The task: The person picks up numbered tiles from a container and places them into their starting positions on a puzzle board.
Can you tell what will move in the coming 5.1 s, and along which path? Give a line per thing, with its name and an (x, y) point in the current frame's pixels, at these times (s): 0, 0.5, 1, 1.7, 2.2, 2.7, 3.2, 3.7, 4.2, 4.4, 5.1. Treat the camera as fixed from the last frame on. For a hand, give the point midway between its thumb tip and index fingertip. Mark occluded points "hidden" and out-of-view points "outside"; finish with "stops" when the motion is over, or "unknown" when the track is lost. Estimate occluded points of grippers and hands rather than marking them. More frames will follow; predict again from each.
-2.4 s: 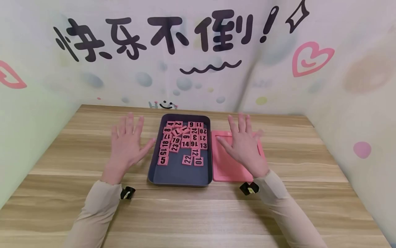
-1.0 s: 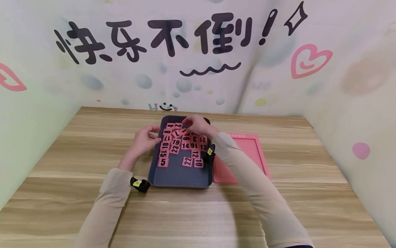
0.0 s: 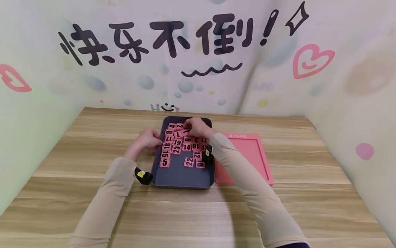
pink number 1 tile: (186, 132) (188, 129) (194, 126) (214, 130) (225, 135) (224, 144) (223, 144) (221, 140) stops
right hand: (184, 131) (186, 130) (192, 127) (212, 131) (222, 137) (222, 145) (224, 147) (224, 146) (223, 146) (223, 141) (192, 123)

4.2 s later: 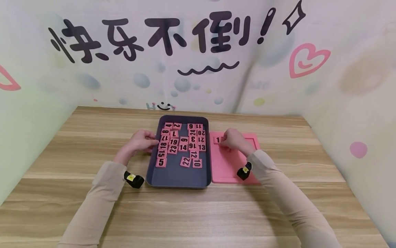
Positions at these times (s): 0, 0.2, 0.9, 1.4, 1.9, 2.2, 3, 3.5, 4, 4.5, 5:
pink number 2 tile: (177, 126) (177, 126) (177, 126) (177, 126) (176, 126) (177, 126) (180, 126) (190, 123) (206, 125) (222, 134) (227, 145)
right hand: (220, 145) (220, 140) (188, 122) (180, 123) (177, 125) (176, 127) (180, 125) (190, 124) (206, 126) (222, 135) (228, 145)

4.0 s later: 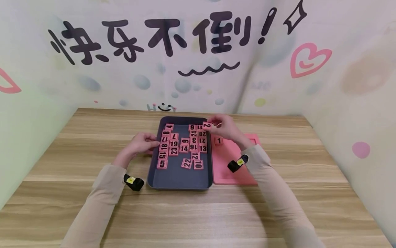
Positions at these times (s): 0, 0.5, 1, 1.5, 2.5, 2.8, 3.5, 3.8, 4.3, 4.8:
pink number 2 tile: (207, 126) (223, 134) (228, 146) (229, 145) (227, 141) stops
right hand: (207, 127) (224, 135) (229, 146) (228, 146) (228, 142) (227, 136) (194, 121) (189, 122) (192, 123) (194, 128)

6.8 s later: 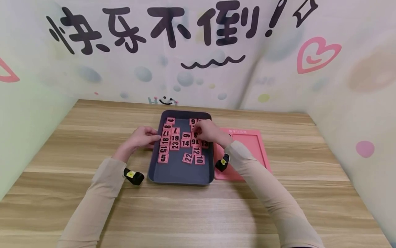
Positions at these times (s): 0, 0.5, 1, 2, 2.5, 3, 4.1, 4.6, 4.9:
pink number 3 tile: (196, 135) (195, 136) (196, 136) (207, 132) (225, 139) (237, 150) (240, 148) (241, 146) (240, 140)
right hand: (193, 134) (192, 137) (193, 137) (205, 133) (225, 140) (237, 151) (237, 150) (240, 148) (239, 141)

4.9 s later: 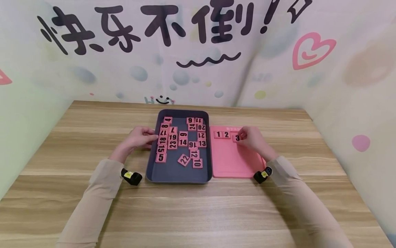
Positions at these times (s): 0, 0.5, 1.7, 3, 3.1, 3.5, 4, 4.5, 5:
pink number 4 tile: (168, 120) (168, 120) (168, 120) (167, 119) (168, 120) (171, 121) (172, 121) (176, 116) (197, 116)
right hand: (237, 139) (236, 136) (190, 116) (168, 119) (168, 120) (170, 122) (171, 122) (176, 116) (196, 116)

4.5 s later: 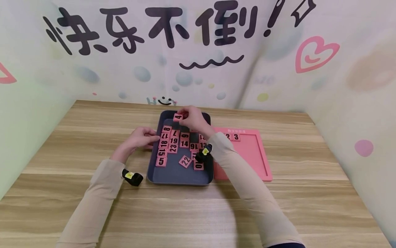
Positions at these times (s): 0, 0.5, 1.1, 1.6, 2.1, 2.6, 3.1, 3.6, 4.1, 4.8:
pink number 4 tile: (178, 117) (199, 117) (231, 127) (246, 137) (248, 142) (246, 140) (244, 136) stops
right hand: (178, 117) (198, 118) (231, 127) (245, 139) (247, 144) (246, 142) (247, 142) (246, 139) (221, 127) (193, 131)

